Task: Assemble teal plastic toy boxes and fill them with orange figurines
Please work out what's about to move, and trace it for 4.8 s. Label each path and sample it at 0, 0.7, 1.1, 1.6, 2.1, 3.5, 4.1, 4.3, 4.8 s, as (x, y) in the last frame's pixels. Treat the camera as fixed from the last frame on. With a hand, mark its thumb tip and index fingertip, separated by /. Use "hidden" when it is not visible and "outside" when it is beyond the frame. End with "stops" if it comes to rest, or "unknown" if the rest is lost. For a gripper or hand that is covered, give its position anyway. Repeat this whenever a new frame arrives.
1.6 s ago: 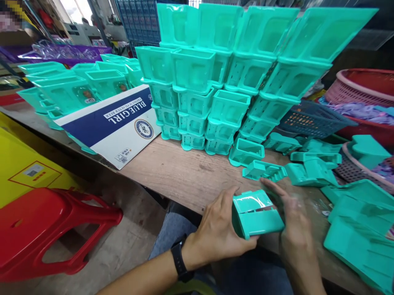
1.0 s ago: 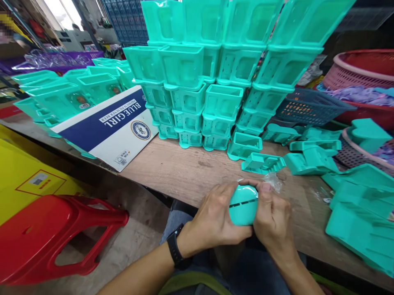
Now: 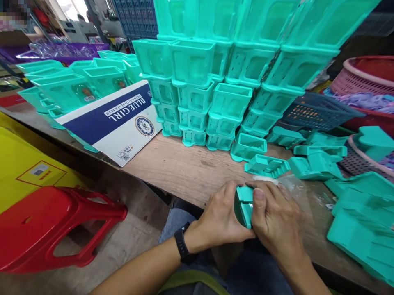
teal plastic toy box: (246, 206) (247, 207) (246, 206) (257, 208) (253, 208) (247, 207) stops
left hand: (261, 230)/(247, 190) (252, 224)/(252, 191) (253, 217)/(252, 193) (257, 231)/(243, 189) (257, 233)/(256, 190) (249, 223)/(242, 194) (252, 231)/(245, 194) (256, 230)/(246, 188) (261, 234)/(248, 188)
right hand: (254, 192)/(245, 186) (237, 210)/(244, 182) (241, 201)/(240, 184) (281, 200)/(259, 178) (275, 192)/(249, 185) (239, 213)/(241, 215) (264, 187)/(243, 183) (258, 184)/(239, 186) (259, 184)/(242, 189)

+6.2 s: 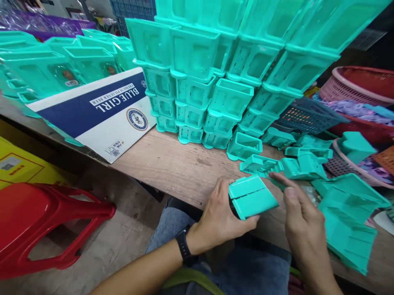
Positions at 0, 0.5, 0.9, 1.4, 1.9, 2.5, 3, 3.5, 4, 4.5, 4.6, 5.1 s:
teal plastic toy box: (252, 197) (235, 198) (241, 200) (252, 208) (265, 221) (266, 218) (258, 219) (258, 220) (254, 222) (263, 219) (263, 218) (255, 227)
left hand: (254, 217)/(241, 185) (230, 218)/(221, 178) (240, 218)/(236, 189) (254, 225)/(245, 188) (269, 242)/(254, 198) (273, 244)/(258, 194) (269, 244)/(262, 202) (266, 244)/(257, 204) (269, 243)/(257, 214) (276, 248)/(264, 204) (277, 248)/(267, 207) (258, 253)/(259, 209)
right hand: (280, 190)/(267, 176) (263, 210)/(260, 201) (251, 215)/(247, 206) (281, 202)/(260, 188) (313, 205)/(268, 179) (315, 211)/(263, 183) (288, 202)/(252, 195) (280, 208)/(249, 186) (270, 203)/(245, 195) (286, 224)/(259, 187) (275, 239)/(260, 188) (241, 237)/(262, 191)

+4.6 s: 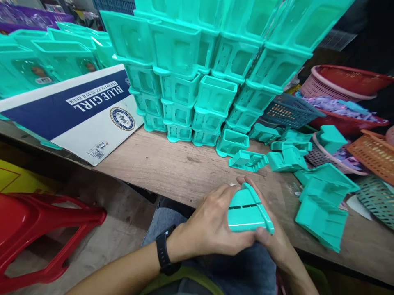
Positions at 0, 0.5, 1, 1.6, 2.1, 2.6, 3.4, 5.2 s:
teal plastic toy box: (249, 210) (241, 219) (241, 222) (244, 210) (237, 206) (238, 208) (258, 217) (249, 214)
left hand: (260, 236)/(252, 199) (245, 243)/(245, 202) (237, 232)/(243, 210) (253, 241)/(243, 188) (240, 230)/(233, 186) (248, 234)/(243, 190) (240, 239)/(233, 184) (244, 250)/(219, 191)
right hand: (259, 228)/(246, 181) (227, 230)/(247, 184) (229, 218)/(231, 193) (261, 213)/(253, 183) (231, 220)/(235, 184) (229, 220)/(236, 190) (288, 257)/(278, 192) (299, 201)/(245, 185)

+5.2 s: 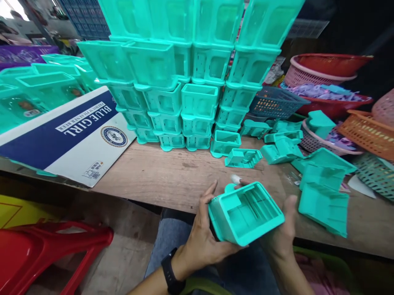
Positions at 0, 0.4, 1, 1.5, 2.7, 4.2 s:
teal plastic toy box: (246, 213) (242, 208) (244, 216) (239, 214) (231, 206) (223, 206)
left hand: (247, 251)/(215, 194) (247, 232)/(231, 192) (252, 242)/(244, 194) (247, 234)/(242, 193) (232, 218)/(230, 196) (217, 224)/(212, 195)
right hand: (291, 193)/(239, 184) (282, 194)/(248, 179) (263, 197)/(238, 183) (260, 193)/(234, 197) (245, 190)/(228, 193) (249, 189)/(226, 191)

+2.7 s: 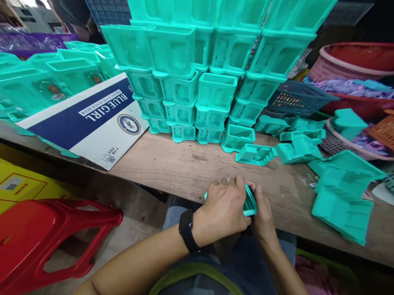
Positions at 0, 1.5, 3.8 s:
teal plastic toy box: (241, 200) (232, 199) (219, 173)
left hand: (241, 211)/(241, 190) (226, 215)/(222, 188) (208, 197)/(207, 181)
right hand: (259, 185)/(239, 187) (261, 185)/(236, 185) (233, 188)/(217, 184)

